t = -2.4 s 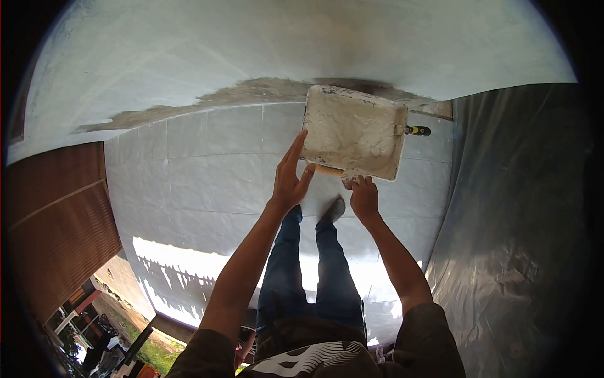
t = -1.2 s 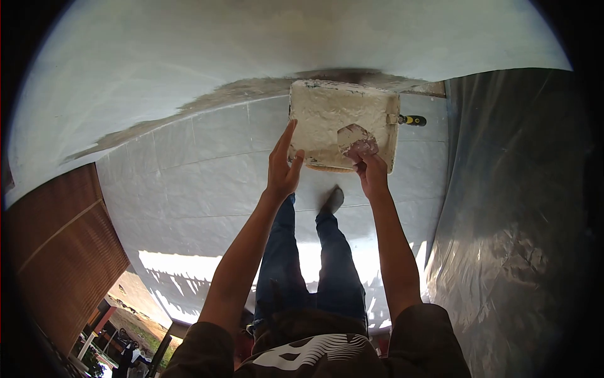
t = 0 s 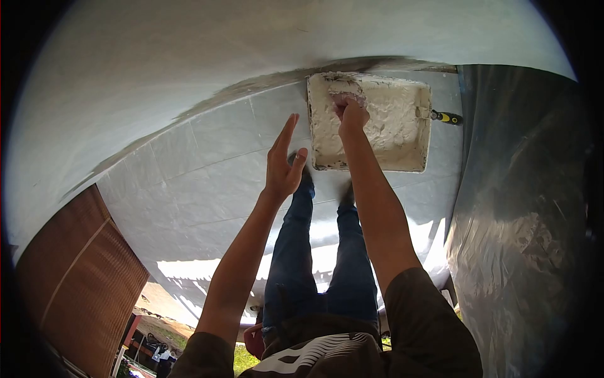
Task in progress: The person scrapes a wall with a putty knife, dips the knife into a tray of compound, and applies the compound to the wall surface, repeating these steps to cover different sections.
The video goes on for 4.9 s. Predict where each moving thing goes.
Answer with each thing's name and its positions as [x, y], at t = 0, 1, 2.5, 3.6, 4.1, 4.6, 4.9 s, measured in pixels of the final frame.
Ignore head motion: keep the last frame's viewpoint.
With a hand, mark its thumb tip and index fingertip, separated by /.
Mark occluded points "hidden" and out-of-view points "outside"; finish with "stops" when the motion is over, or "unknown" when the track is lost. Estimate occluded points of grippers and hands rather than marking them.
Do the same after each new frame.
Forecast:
pink plastic putty scraper: [346, 95] [373, 114] [353, 157] [496, 204] hidden hidden hidden
left hand: [306, 148]/[292, 115] [323, 152]/[308, 116] [335, 173]/[319, 137] [492, 341]/[549, 283] unknown
right hand: [346, 96]/[344, 97] [373, 119]/[370, 118] [364, 157]/[354, 151] [514, 219]/[512, 172] unknown

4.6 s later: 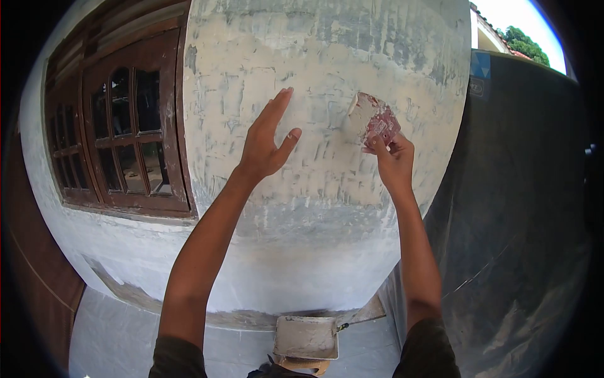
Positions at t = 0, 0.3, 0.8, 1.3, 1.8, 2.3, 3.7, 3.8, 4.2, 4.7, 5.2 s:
pink plastic putty scraper: [374, 121] [334, 51] [313, 28] [309, 47] [323, 32] [316, 48] [319, 46] [319, 55] [320, 47] [305, 69] [299, 64]
left hand: [297, 129]/[290, 91] [266, 64]/[260, 36] [239, 46]/[241, 20] [248, 46]/[246, 19] [259, 36]/[258, 8] unknown
right hand: [372, 134]/[367, 131] [339, 60]/[337, 48] [323, 43]/[321, 28] [322, 60]/[318, 49] [331, 48]/[329, 34] [328, 60]/[326, 53] [332, 53]/[329, 47] [330, 64]/[329, 56] [329, 57]/[327, 48] [318, 79]/[316, 69] [314, 74]/[312, 70]

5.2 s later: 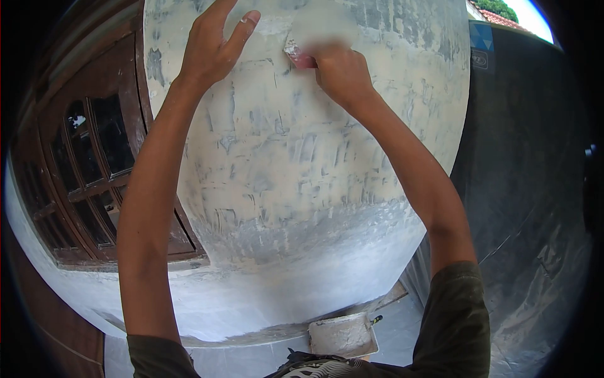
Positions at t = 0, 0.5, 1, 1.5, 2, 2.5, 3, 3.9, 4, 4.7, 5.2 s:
pink plastic putty scraper: [301, 50] [331, 15] [335, 44] [318, 25] [347, 9] [340, 42] [330, 31] [339, 51] [344, 47] [326, 55] [319, 36]
right hand: [323, 61]/[319, 56] [346, 17]/[340, 5] [354, 61]/[346, 49] [336, 38]/[333, 30] [360, 23]/[354, 10] [358, 59]/[352, 50] [348, 46]/[340, 31] [356, 66]/[351, 49] [362, 64]/[357, 46] [345, 72]/[338, 55] [339, 50]/[331, 33]

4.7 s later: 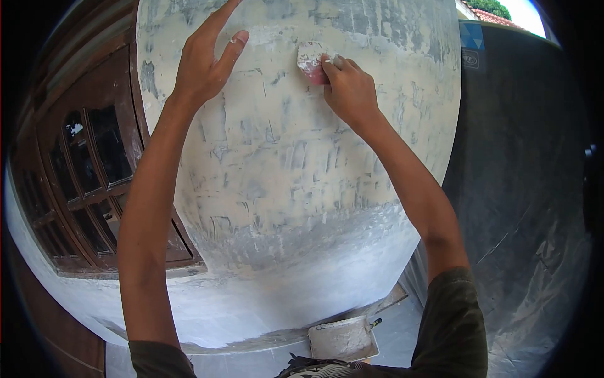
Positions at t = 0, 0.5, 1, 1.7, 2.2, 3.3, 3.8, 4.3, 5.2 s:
pink plastic putty scraper: [313, 62] [306, 44] [323, 42] [325, 37] [324, 39] [381, 207] [366, 319] [359, 353] [360, 358]
left hand: [239, 38]/[238, 0] [246, 33]/outside [239, 33]/outside [246, 30]/outside [247, 29]/outside [321, 232]/[289, 179] [333, 316]/[315, 297] [326, 345]/[314, 334] [330, 352]/[320, 341]
right hand: [332, 79]/[325, 62] [327, 57]/[318, 40] [339, 61]/[332, 40] [339, 54]/[334, 36] [335, 55]/[332, 43] [383, 217]/[376, 219] [368, 319]/[367, 323] [357, 356]/[356, 355] [363, 360]/[360, 357]

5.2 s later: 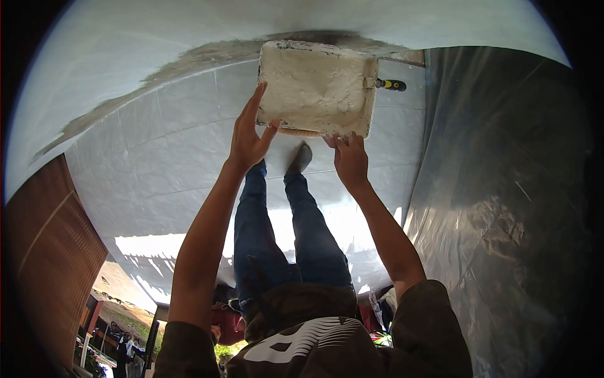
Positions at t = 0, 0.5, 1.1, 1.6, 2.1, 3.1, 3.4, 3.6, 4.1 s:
pink plastic putty scraper: [334, 139] [340, 132] [311, 120] [322, 114] [337, 129] [315, 118] [315, 115] [321, 104] [375, 107]
right hand: [337, 145]/[336, 136] [348, 135]/[347, 131] [317, 119]/[317, 117] [329, 116]/[328, 111] [337, 133]/[335, 128] [323, 115]/[323, 113] [322, 110]/[321, 108] [330, 102]/[330, 98] [385, 108]/[376, 99]

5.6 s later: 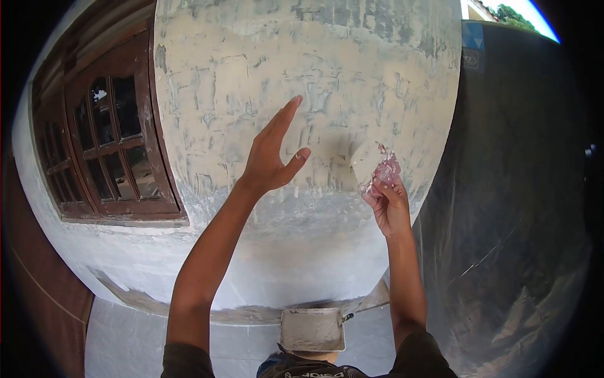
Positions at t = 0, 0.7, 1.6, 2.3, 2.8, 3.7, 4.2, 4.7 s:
pink plastic putty scraper: [376, 170] [307, 3] [301, 22] [312, 7] [313, 38] [304, 39] [297, 9] [317, 22]
left hand: [308, 148]/[297, 99] outside outside stops
right hand: [378, 181]/[378, 164] [318, 10]/[315, 1] [314, 38]/[307, 22] [326, 19]/[321, 5] [327, 55]/[320, 38] [319, 54]/[312, 38] [312, 21]/[304, 7] [327, 38]/[321, 21]

